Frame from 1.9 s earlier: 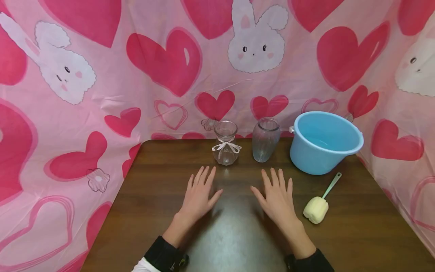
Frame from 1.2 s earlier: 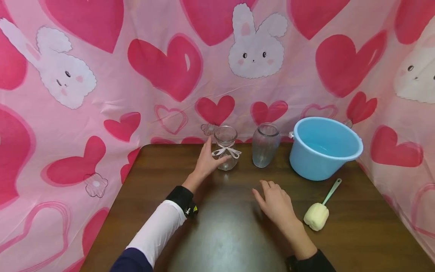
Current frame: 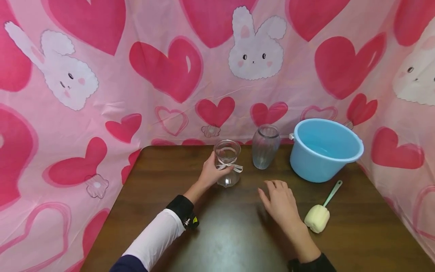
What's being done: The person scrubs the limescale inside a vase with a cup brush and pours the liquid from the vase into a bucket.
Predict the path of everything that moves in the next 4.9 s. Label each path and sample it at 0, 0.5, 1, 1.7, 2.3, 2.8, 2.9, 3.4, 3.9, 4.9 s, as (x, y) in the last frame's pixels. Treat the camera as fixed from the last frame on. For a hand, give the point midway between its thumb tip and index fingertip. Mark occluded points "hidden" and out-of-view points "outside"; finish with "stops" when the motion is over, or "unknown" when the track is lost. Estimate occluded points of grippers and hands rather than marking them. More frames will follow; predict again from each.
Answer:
clear glass vase with white ribbon bow: (228, 165) (234, 187) (239, 200) stops
sponge cup brush with green handle: (324, 208) (324, 208) (324, 208) (324, 208) (322, 206) (323, 207) (323, 207) (326, 212) (314, 205) (287, 148)
left hand: (225, 159) (233, 182) (239, 196) (237, 197) (238, 197) (238, 197) (238, 197) (213, 186) (201, 179) (204, 184)
right hand: (260, 188) (260, 190) (261, 190) (278, 183) (328, 185) (329, 197) (328, 199) (329, 198) (325, 192) (292, 135)

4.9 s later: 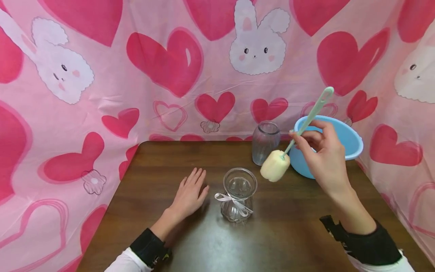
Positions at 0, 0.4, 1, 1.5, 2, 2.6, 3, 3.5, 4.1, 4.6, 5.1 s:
sponge cup brush with green handle: (291, 146) (248, 154) (244, 174) (243, 185) (247, 187) stops
right hand: (296, 133) (248, 145) (244, 170) (243, 179) (249, 180) (265, 179) (265, 182) (266, 183) (271, 180) (258, 167) (243, 173)

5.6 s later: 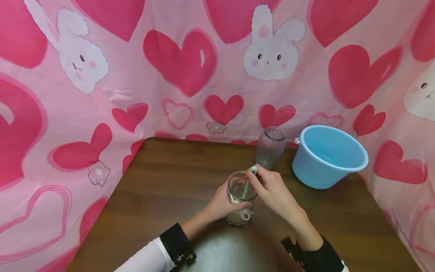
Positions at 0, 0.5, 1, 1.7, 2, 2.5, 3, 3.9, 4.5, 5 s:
right hand: (245, 179) (255, 168) (253, 169) (254, 167) (243, 177) (248, 174) (254, 167) (242, 181) (240, 173) (246, 168)

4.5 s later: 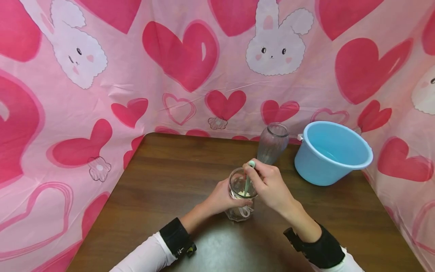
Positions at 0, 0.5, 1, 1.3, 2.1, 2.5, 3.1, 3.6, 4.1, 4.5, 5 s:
right hand: (242, 171) (249, 167) (247, 169) (243, 173) (248, 176) (255, 173) (254, 176) (248, 179) (250, 176) (256, 175) (257, 177)

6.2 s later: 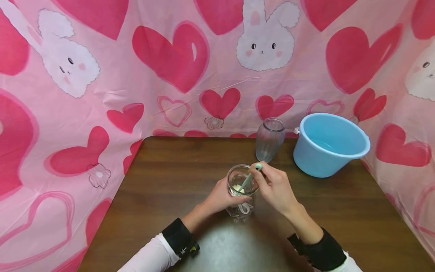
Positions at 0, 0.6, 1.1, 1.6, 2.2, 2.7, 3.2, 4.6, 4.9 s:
sponge cup brush with green handle: (244, 184) (244, 185) (247, 183) (253, 177) (253, 175) (250, 182) (248, 186) (244, 185) (250, 179)
right hand: (249, 171) (248, 172) (252, 168) (261, 158) (260, 159) (247, 169) (241, 176) (241, 179) (250, 174)

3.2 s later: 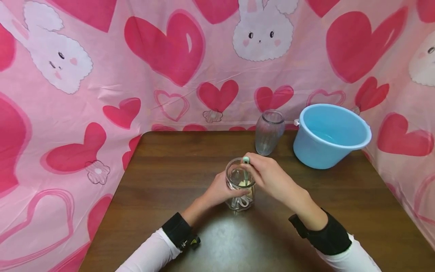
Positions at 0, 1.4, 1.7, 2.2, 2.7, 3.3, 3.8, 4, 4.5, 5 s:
sponge cup brush with green handle: (246, 181) (242, 179) (248, 173) (245, 175) (242, 177) (242, 179) (248, 174) (242, 178) (245, 176) (248, 170)
right hand: (239, 171) (239, 173) (248, 169) (246, 169) (245, 170) (245, 172) (252, 163) (244, 169) (247, 164) (252, 155)

